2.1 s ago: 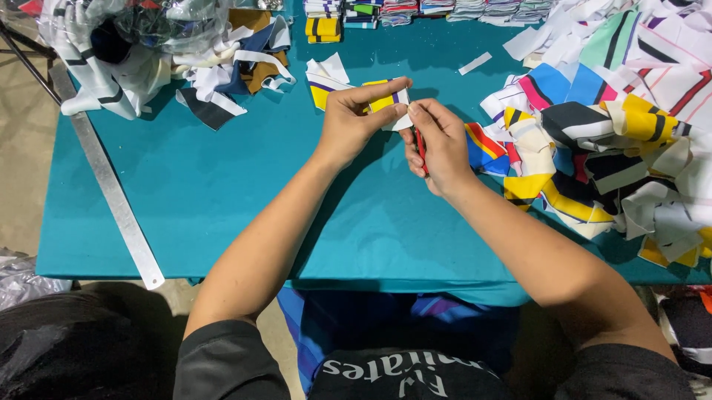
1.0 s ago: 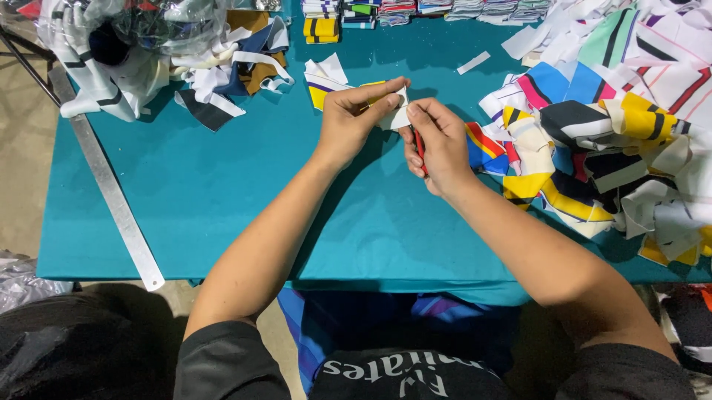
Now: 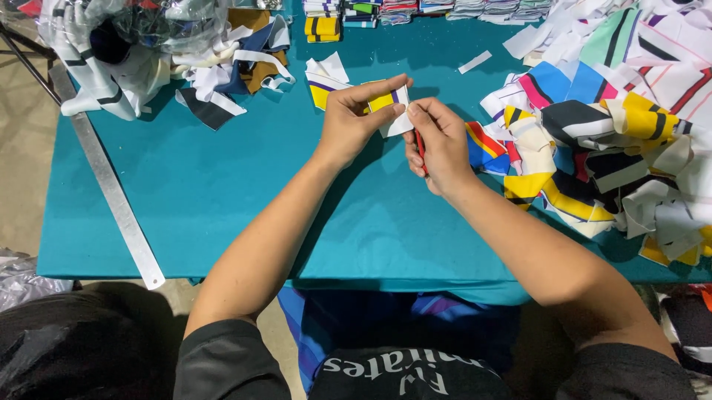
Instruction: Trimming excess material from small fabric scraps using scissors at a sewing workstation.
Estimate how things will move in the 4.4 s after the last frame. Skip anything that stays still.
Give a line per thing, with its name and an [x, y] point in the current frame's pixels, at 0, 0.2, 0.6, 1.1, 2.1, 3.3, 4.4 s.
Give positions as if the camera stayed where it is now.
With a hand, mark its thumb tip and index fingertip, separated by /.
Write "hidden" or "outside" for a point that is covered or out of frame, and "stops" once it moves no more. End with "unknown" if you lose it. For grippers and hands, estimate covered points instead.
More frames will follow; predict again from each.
left hand: [410, 105]/[409, 74] [402, 107]/[402, 77] [403, 109]/[404, 79] [404, 110]/[405, 78] [405, 109]/[406, 76] [395, 97]/[400, 74] [412, 107]/[412, 77]

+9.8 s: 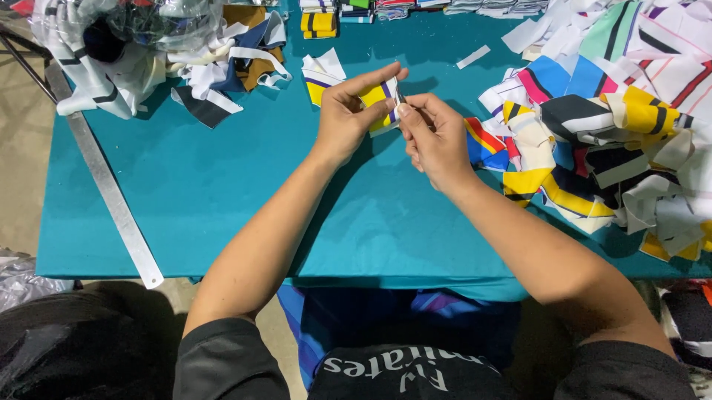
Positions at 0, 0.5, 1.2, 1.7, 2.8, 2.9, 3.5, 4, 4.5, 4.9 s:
red-handled thread snips: [409, 124] [411, 125] [411, 131] [414, 130] [420, 134] stops
left hand: [396, 101]/[398, 67] [399, 104]/[402, 70] [387, 91]/[394, 68] [385, 87]/[391, 71] [403, 104]/[401, 73] [403, 105]/[403, 72] [406, 108]/[405, 72] [407, 109]/[406, 71] [407, 109]/[406, 70] [394, 93]/[399, 75]
right hand: [402, 108]/[396, 112] [403, 108]/[396, 110] [405, 106]/[391, 110] [412, 100]/[391, 109] [410, 101]/[404, 118] [410, 100]/[404, 117] [411, 100]/[405, 115] [411, 100]/[407, 116] stops

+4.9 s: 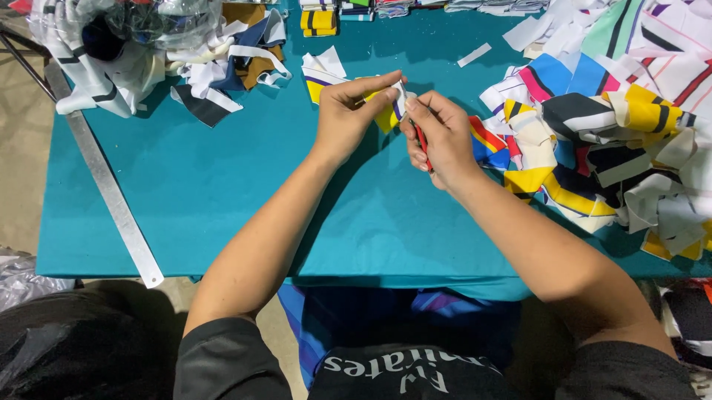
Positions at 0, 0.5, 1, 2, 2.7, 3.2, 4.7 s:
yellow and white fabric strip with purple stripe: [376, 100] [377, 99] [375, 98] [377, 99] [372, 102] [374, 106] [360, 115]
red-handled thread snips: [419, 133] [420, 133] [419, 133] [414, 123] [439, 111] [415, 119] [465, 53]
left hand: [394, 92]/[399, 75] [405, 107]/[402, 71] [397, 96]/[401, 75] [402, 103]/[402, 72] [381, 81]/[391, 67] [389, 94]/[406, 95] [399, 144]/[416, 142]
right hand: [409, 101]/[409, 120] [411, 99]/[408, 116] [409, 100]/[410, 120] [406, 106]/[401, 109] [441, 79]/[433, 79] [415, 97]/[402, 96] [452, 59]/[473, 62]

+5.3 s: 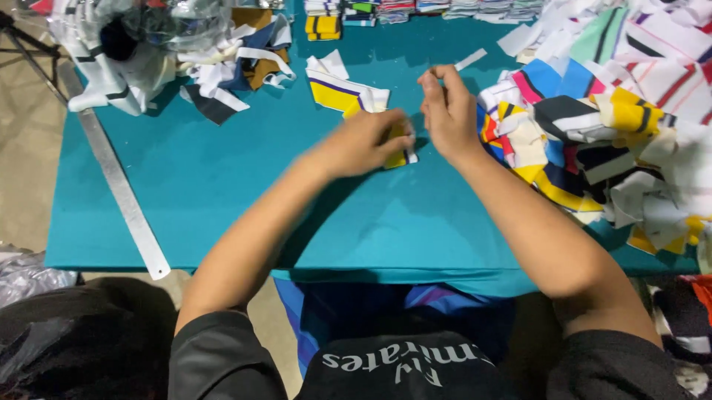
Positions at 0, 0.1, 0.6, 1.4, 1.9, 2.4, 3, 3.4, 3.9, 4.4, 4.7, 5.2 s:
yellow and white fabric strip with purple stripe: [365, 106] [372, 117] [372, 117] [374, 109] [381, 106] [369, 105] [376, 113] [372, 111] [370, 108] stops
red-handled thread snips: [432, 94] [431, 90] [437, 88] [447, 85] [429, 104] [433, 108] [421, 111] [415, 111] [414, 110] [422, 107] [419, 108] [425, 100]
blue fabric scrap with red and yellow stripes: [489, 131] [489, 131] [464, 128] [476, 129] stops
left hand: [400, 131]/[399, 128] [342, 93]/[339, 91] [447, 112]/[425, 119] [394, 122]/[378, 123] [386, 102]/[366, 114] [398, 103]/[394, 118] [395, 104]/[412, 100] [385, 105]/[407, 98] [372, 107]/[397, 93] [381, 109]/[408, 94] [381, 106]/[406, 92] [390, 111]/[405, 86]
right hand: [427, 79]/[423, 89] [425, 81]/[420, 90] [515, 127]/[520, 142] [438, 73]/[434, 87] [404, 112]/[417, 126] [407, 110]/[410, 121] [393, 121]/[403, 129] [390, 120]/[403, 137] [389, 110]/[399, 133] [397, 105]/[405, 130] [399, 103]/[405, 130] [398, 102]/[408, 137]

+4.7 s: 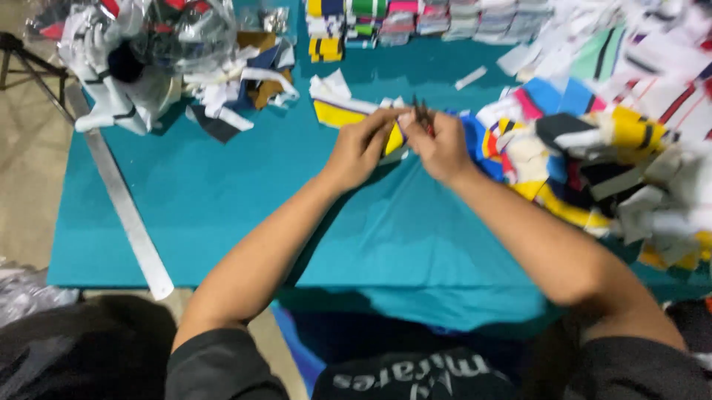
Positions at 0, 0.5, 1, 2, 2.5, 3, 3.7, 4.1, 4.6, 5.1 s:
yellow and white fabric strip with purple stripe: [378, 118] [376, 117] [383, 123] [367, 110] [349, 101] stops
red-handled thread snips: [424, 120] [430, 112] [431, 114] [431, 130] [428, 135] [428, 139] [419, 139] [424, 135] [424, 131] [418, 132]
left hand: [386, 119]/[411, 105] [395, 124]/[410, 99] [401, 112]/[418, 103] [372, 106]/[391, 89] [374, 110]/[393, 99] [381, 122]/[409, 114] [387, 123]/[407, 110] [395, 126]/[412, 116] [388, 125]/[413, 118] [383, 119]/[404, 106]
right hand: [404, 116]/[410, 142] [403, 115]/[413, 149] [413, 115]/[413, 129] [432, 109]/[413, 111] [430, 113]/[411, 115] [425, 119]/[408, 122] [418, 128]/[408, 127] [419, 124]/[413, 123] [422, 121]/[413, 122] [416, 127]/[408, 127]

